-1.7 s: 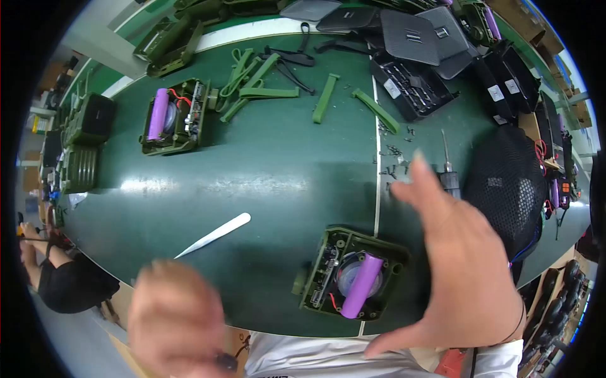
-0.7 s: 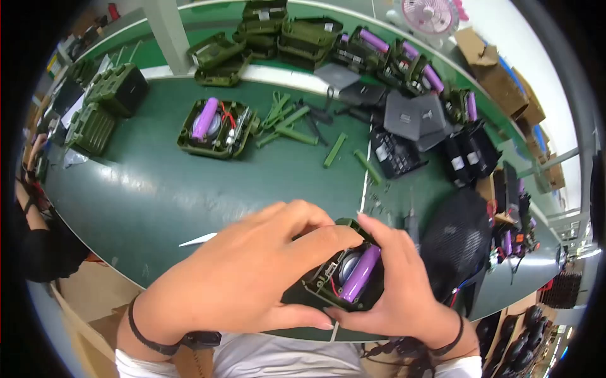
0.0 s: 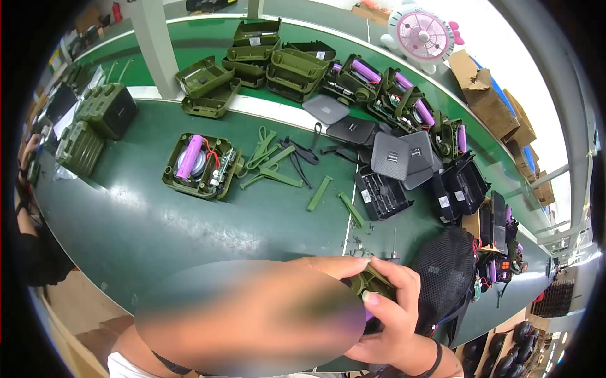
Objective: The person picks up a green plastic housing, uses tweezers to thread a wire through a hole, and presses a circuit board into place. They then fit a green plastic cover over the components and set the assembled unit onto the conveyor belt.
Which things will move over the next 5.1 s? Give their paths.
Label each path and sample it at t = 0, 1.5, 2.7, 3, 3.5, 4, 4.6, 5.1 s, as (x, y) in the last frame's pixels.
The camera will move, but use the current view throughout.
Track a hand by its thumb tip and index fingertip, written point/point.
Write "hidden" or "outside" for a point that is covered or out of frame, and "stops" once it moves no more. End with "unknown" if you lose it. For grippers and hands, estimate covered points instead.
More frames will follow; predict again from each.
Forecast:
green speaker housing with purple battery: (371, 293) (353, 305) (368, 328) (367, 333) (362, 340) (366, 335) (368, 337) (361, 323)
left hand: (339, 327)/(355, 261) (311, 327)/(309, 301) (328, 322)/(321, 309) (329, 335)/(345, 315) (324, 366)/(343, 344) (321, 348)/(344, 343) (327, 368)/(334, 355) (329, 353)/(328, 327)
right hand: (329, 324)/(351, 297) (329, 329)/(331, 317) (416, 340)/(366, 256) (409, 346)/(358, 260) (399, 373)/(361, 279) (399, 372)/(370, 275) (395, 371)/(374, 282) (369, 365)/(374, 257)

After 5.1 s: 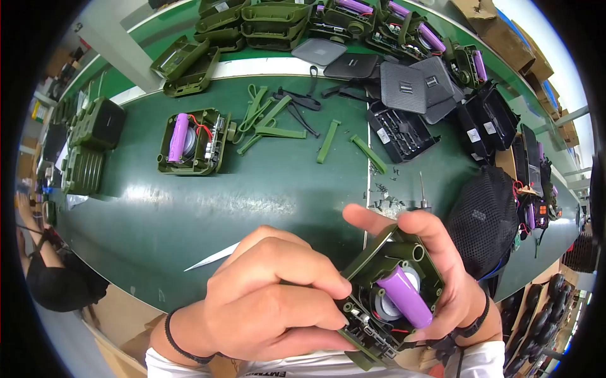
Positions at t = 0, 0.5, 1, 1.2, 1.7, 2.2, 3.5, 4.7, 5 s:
green speaker housing with purple battery: (390, 296) (391, 298) (380, 287) (371, 254) (356, 237) (350, 273) outside (368, 4) (368, 4)
green speaker housing with purple battery and loose circuit board: (194, 143) (194, 143) (194, 143) (194, 143) (194, 143) (194, 143) (194, 143) (198, 145) (171, 160)
left hand: (349, 339)/(342, 312) (352, 341)/(335, 329) (342, 342)/(327, 236) (344, 338)/(334, 198) (338, 302)/(335, 186) (339, 324)/(371, 212) (405, 8)/outside (192, 193)/(182, 102) (180, 220)/(160, 125)
right hand: (401, 344)/(396, 213) (401, 348)/(399, 214) (404, 342)/(384, 186) (393, 314)/(383, 177) (362, 294)/(394, 179) (369, 320)/(432, 231) (377, 285)/(400, 229) (361, 276)/(373, 235) (357, 278)/(361, 228)

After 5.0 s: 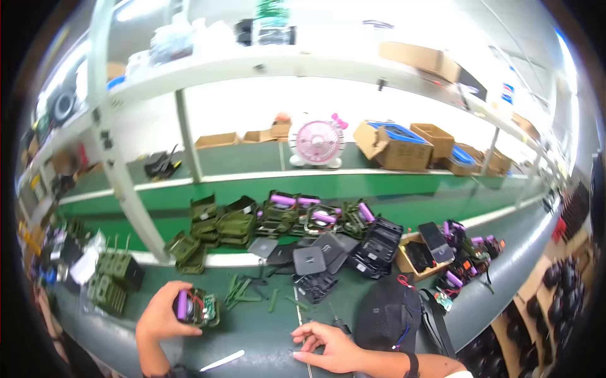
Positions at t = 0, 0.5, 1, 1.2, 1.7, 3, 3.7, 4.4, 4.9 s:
green speaker housing with purple battery and loose circuit board: (195, 307) (287, 369) (295, 334) (293, 344) (278, 328) (298, 341) (295, 339) (297, 338) (293, 353)
silver metal tweezers: (223, 361) (223, 361) (223, 361) (223, 361) (223, 361) (224, 358) (213, 346) (237, 365) (259, 333)
left hand: (201, 335)/(190, 290) outside/(311, 348) (301, 369)/(283, 318) (290, 347)/(279, 317) (276, 337)/(262, 309) (220, 362)/(213, 350) (221, 344)/(217, 341) (256, 355)/(231, 350) (292, 339)/(271, 324)
right hand: (298, 358)/(293, 333) (301, 360)/(284, 336) (313, 323)/(303, 315) (308, 330)/(299, 318) (306, 371)/(285, 326) (307, 350)/(295, 322) (315, 360)/(291, 321) (315, 343)/(294, 319) (299, 360)/(288, 340)

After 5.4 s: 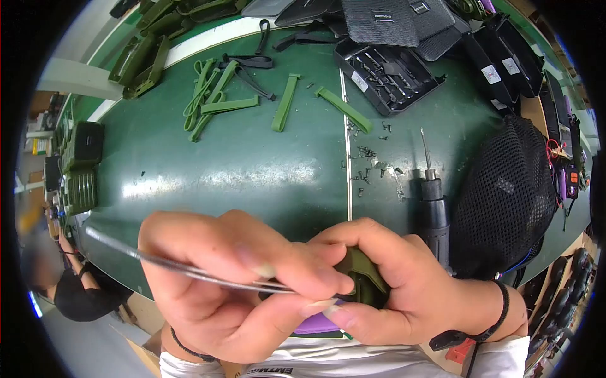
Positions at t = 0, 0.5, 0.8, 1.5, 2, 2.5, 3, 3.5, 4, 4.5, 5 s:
green speaker housing with purple battery and loose circuit board: (346, 288) (351, 282) (358, 273) (360, 257) (380, 233) (376, 235) (384, 235) (346, 235) (347, 223) (350, 215) (352, 215)
silver metal tweezers: (199, 274) (205, 328) (195, 329) (172, 331) (188, 331) (175, 331) (180, 353) (182, 377) outside (266, 373) (266, 371)
left hand: (330, 293)/(220, 238) (342, 294)/(257, 284) (343, 295)/(320, 313) (214, 358)/(142, 300) (279, 334)/(191, 285) (275, 319)/(190, 285) (304, 327)/(228, 322) (313, 345)/(220, 335) (350, 328)/(285, 350) (362, 314)/(295, 338) (350, 308)/(295, 337)
right hand: (332, 321)/(316, 246) (331, 315)/(318, 238) (330, 298)/(333, 227) (356, 290)/(350, 177) (361, 289)/(378, 148) (350, 302)/(380, 150) (356, 305)/(393, 144) (367, 321)/(394, 122) (354, 313)/(404, 115) (350, 304)/(405, 114) (353, 303)/(400, 118)

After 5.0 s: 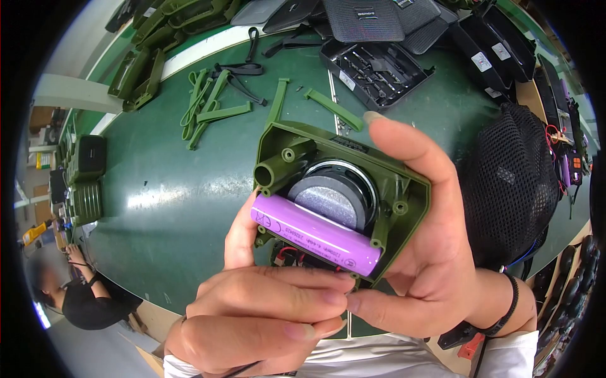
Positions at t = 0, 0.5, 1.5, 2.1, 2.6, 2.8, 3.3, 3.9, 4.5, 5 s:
green speaker housing with purple battery and loose circuit board: (336, 210) (337, 205) (330, 208) (329, 209) (330, 209) (330, 209) (339, 194) (332, 189) (329, 194) (335, 192)
silver metal tweezers: (251, 366) (243, 359) (230, 347) (226, 340) (224, 338) (226, 338) (218, 334) (207, 328) (245, 349) (265, 354)
left hand: (340, 306)/(281, 333) (305, 300)/(294, 311) (341, 299)/(296, 318) (350, 309)/(275, 310) (347, 311)/(277, 314) (348, 305)/(283, 313) (325, 287)/(311, 302) (288, 319)/(207, 290) (325, 312)/(307, 312) (326, 312)/(312, 304)
right hand: (346, 301)/(380, 110) (348, 300)/(379, 110) (349, 318)/(369, 112) (348, 321)/(366, 111) (347, 325)/(365, 112) (347, 323)/(364, 113) (343, 293)/(388, 115) (344, 304)/(391, 107) (347, 319)/(393, 108) (347, 321)/(402, 108)

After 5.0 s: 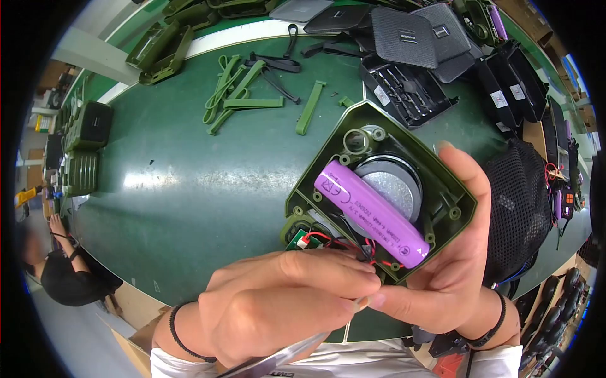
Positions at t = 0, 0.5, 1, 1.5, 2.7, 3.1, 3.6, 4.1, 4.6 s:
green speaker housing with purple battery and loose circuit board: (377, 198) (379, 199) (378, 199) (374, 197) (410, 182) (508, 163) (498, 161) (353, 263) (328, 279)
silver metal tweezers: (289, 352) (276, 351) (287, 353) (294, 354) (221, 274) (368, 276) (357, 184) (186, 211) (251, 315)
left hand: (349, 311)/(345, 302) (353, 301)/(344, 310) (354, 303)/(350, 302) (351, 291)/(351, 289) (237, 304)/(204, 253) (355, 308)/(336, 265) (376, 242)/(329, 187) (185, 224)/(177, 222) (240, 321)/(244, 317)
right hand: (372, 319)/(442, 134) (372, 317)/(444, 135) (371, 311)/(442, 135) (369, 297)/(424, 142) (463, 234)/(448, 123) (569, 215)/(535, 132) (582, 197)/(532, 107) (416, 275)/(411, 186) (350, 305)/(386, 262)

